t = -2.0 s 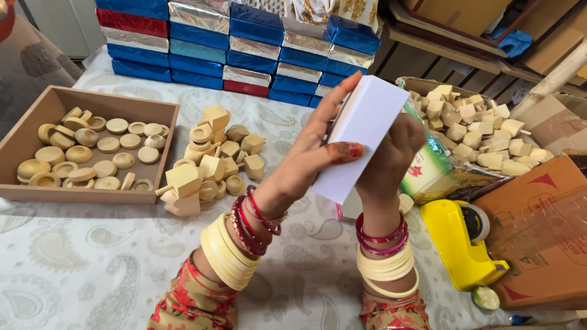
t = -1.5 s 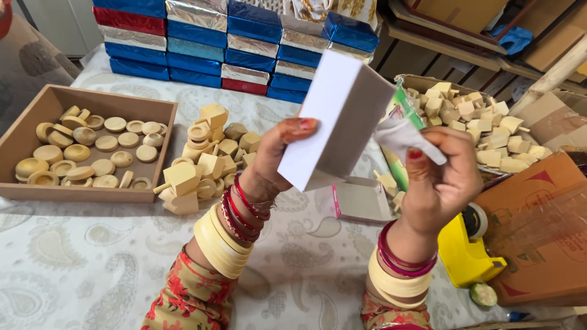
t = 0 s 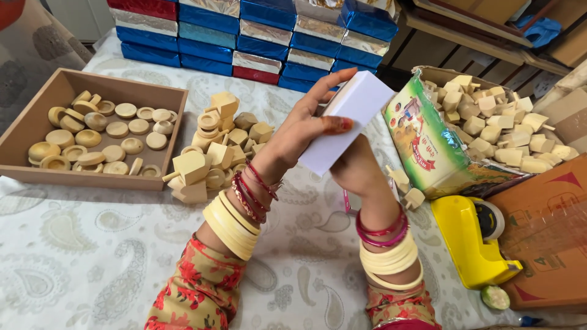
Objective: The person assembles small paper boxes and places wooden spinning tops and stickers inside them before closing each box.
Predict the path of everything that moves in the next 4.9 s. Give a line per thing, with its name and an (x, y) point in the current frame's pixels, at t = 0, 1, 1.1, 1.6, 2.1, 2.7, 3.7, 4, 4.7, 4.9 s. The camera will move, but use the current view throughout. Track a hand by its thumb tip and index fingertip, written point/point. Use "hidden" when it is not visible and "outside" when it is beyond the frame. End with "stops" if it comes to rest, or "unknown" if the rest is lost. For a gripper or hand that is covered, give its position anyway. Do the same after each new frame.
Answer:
white paper box tray: (347, 122) (335, 132) (335, 146) (335, 120) (404, 123) (391, 117) (329, 145) stops
printed box lid with pink sides: (351, 201) (351, 201) (351, 201) (351, 201) (351, 201) (351, 201) (366, 203) (369, 171) (357, 122) (330, 127)
small white cloth: hidden (377, 157) (373, 146) (415, 168) (452, 138) (439, 139) (401, 141) (454, 130) (372, 121) (360, 123)
left hand: (342, 124)/(350, 71) (305, 133)/(339, 112) (308, 138)/(331, 136) (295, 104)/(339, 95) (351, 143)/(358, 118) (342, 132)/(352, 97) (354, 207)/(357, 185) (354, 199)/(352, 193) (321, 115)/(333, 104) (309, 130)/(325, 115)
right hand: (322, 148)/(322, 120) (381, 160)/(384, 147) (366, 146)/(376, 135) (429, 163)/(415, 158) (451, 122)/(450, 137) (436, 123)/(437, 134) (416, 124)/(405, 124) (463, 130)/(466, 125) (371, 127)/(376, 116) (341, 123)/(360, 108)

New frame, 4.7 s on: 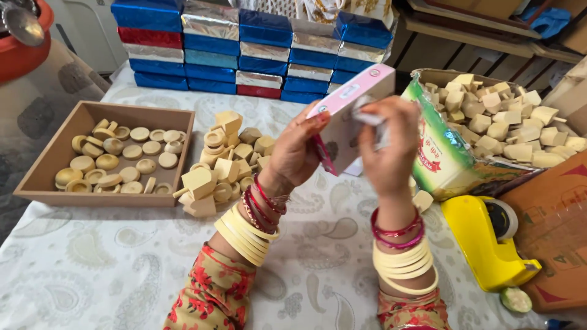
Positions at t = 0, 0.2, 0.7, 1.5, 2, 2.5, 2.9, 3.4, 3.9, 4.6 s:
printed box lid with pink sides: (352, 117) (327, 124) (301, 183) (306, 174) (311, 192) (317, 185) (319, 181) (315, 186) (314, 184) (318, 181)
small white cloth: (367, 116) (355, 118) hidden hidden (313, 174) (338, 179) (332, 175) (324, 170) (330, 195) (352, 190)
left hand: (318, 114)/(330, 102) (308, 129)/(324, 114) (279, 163)/(283, 163) (316, 212)/(292, 169) (317, 219)/(303, 167) (317, 218)/(296, 165) (318, 218)/(299, 167) (316, 218)/(302, 170) (320, 216)/(302, 172) (320, 218)/(308, 176)
right hand: (368, 121)/(370, 110) (337, 120)/(353, 103) (320, 173)/(314, 165) (317, 195)/(311, 186) (320, 176)/(312, 167) (342, 185)/(331, 181) (320, 204)/(308, 198) (333, 179)/(320, 171) (335, 202)/(331, 196) (349, 196)/(349, 184)

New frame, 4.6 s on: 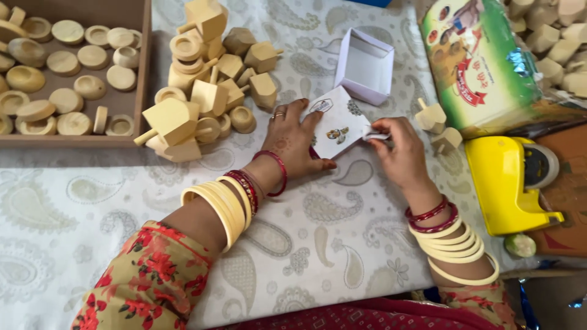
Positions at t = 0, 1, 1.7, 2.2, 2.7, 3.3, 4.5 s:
printed box lid with pink sides: (336, 123) (331, 125) (332, 127) (339, 139) (332, 130) (328, 120) (316, 141)
small white cloth: (375, 135) (395, 127) (370, 125) (361, 125) (357, 138) (385, 134) (369, 144)
left hand: (331, 168)/(318, 111) (297, 150)/(304, 138) (321, 155)/(345, 144) (341, 152)/(343, 138) (343, 171)/(342, 133) (339, 167)/(327, 136) (320, 192)/(341, 120)
right hand: (371, 142)/(373, 127) (405, 123)/(401, 109) (369, 127)/(373, 112) (362, 135)/(367, 113) (357, 148)/(361, 137) (388, 130)/(388, 118) (373, 140)/(376, 129)

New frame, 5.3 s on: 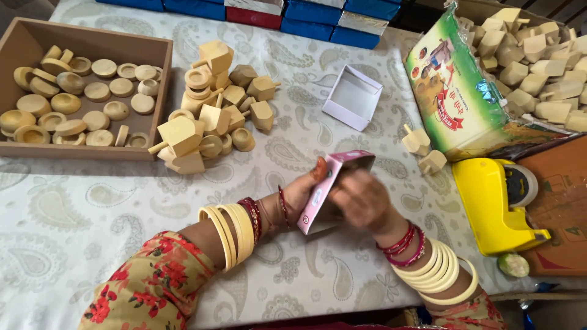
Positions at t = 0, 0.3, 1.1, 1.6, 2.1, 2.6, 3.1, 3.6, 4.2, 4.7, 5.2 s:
printed box lid with pink sides: (334, 190) (317, 165) (303, 146) (305, 148) (316, 162) (308, 154) (304, 144) (306, 148) (302, 145) (304, 148) (307, 151)
small white cloth: (331, 176) (317, 179) hidden hidden hidden hidden hidden hidden hidden hidden hidden
left hand: (317, 156)/(352, 167) (283, 144)/(334, 144) (275, 125)/(308, 127) (286, 146)/(316, 122) (303, 156)/(329, 139) (283, 133)/(326, 128) (294, 157)/(309, 104) (299, 152)/(317, 108) (294, 148)/(316, 107) (307, 162)/(319, 112) (309, 166)/(325, 117)
right hand: (340, 192)/(333, 188) (328, 193)/(318, 189) (292, 187)/(286, 176) (314, 154)/(310, 142) (326, 152)/(329, 138) (316, 147)/(317, 135) (298, 182)/(286, 155) (309, 164)/(303, 148) (310, 163)/(305, 152) (316, 177)/(302, 169) (303, 172)/(296, 155)

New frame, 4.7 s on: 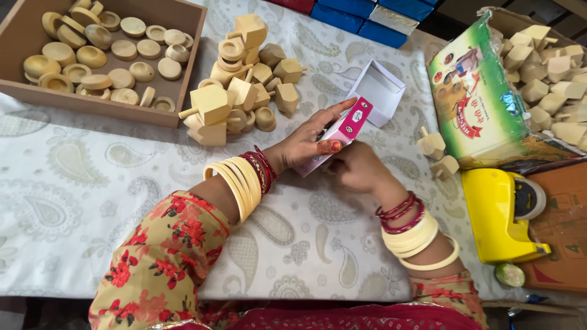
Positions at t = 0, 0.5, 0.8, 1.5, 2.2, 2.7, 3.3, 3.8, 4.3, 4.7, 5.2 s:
white paper box tray: (378, 92) (378, 92) (378, 92) (378, 92) (378, 92) (378, 92) (378, 92) (378, 92) (378, 92) (358, 103) (338, 119)
printed box lid with pink sides: (334, 136) (335, 138) (341, 137) (340, 132) (328, 115) (335, 113) (452, 78) (439, 89) (437, 98) (414, 102) (414, 102)
left hand: (338, 150)/(352, 101) (340, 155)/(357, 108) (339, 154)/(356, 105) (323, 116)/(356, 120) (289, 91)/(327, 87) (279, 78)/(313, 76) (315, 90)/(333, 93) (326, 100)/(334, 100) (345, 133)/(347, 118) (344, 158)/(344, 149) (294, 110)/(291, 75)
right hand: (334, 167)/(321, 158) (322, 161)/(317, 143) (315, 171)/(305, 164) (333, 147)/(342, 140) (358, 131)/(354, 133) (367, 120)/(369, 123) (445, 107)/(457, 106) (432, 107)/(449, 104) (397, 110)/(408, 95) (354, 133)/(356, 133) (383, 114)/(383, 121)

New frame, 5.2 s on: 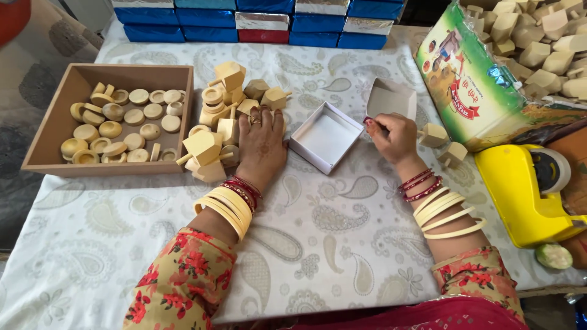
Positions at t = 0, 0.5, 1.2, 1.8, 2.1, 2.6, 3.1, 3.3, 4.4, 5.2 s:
white paper box tray: (327, 137) (324, 139) (315, 174) (321, 171) stops
faceted wooden spinning top: (285, 128) (293, 136) (300, 127) (314, 165) (326, 158) (323, 157) (333, 155) (336, 155) (332, 157) (331, 153)
faceted wooden spinning top: (227, 131) (227, 131) (227, 131) hidden hidden hidden (307, 138) (316, 159) hidden (315, 187)
left hand: (283, 138)/(273, 108) (290, 149)/(284, 127) (306, 133)/(291, 102) (279, 121)/(271, 107) (246, 132)/(241, 119) (243, 141)/(235, 117) (302, 145)/(300, 117) (313, 158)/(312, 139) (331, 192)/(334, 173) (319, 176)/(329, 174)
right hand: (368, 122)/(372, 128) (329, 158)/(331, 141) (336, 184)/(327, 163) (313, 176)/(315, 146) (326, 162)/(334, 147) (323, 173)/(325, 164) (348, 155)/(326, 145) (350, 155)/(328, 143) (338, 166)/(321, 150) (328, 165)/(318, 141)

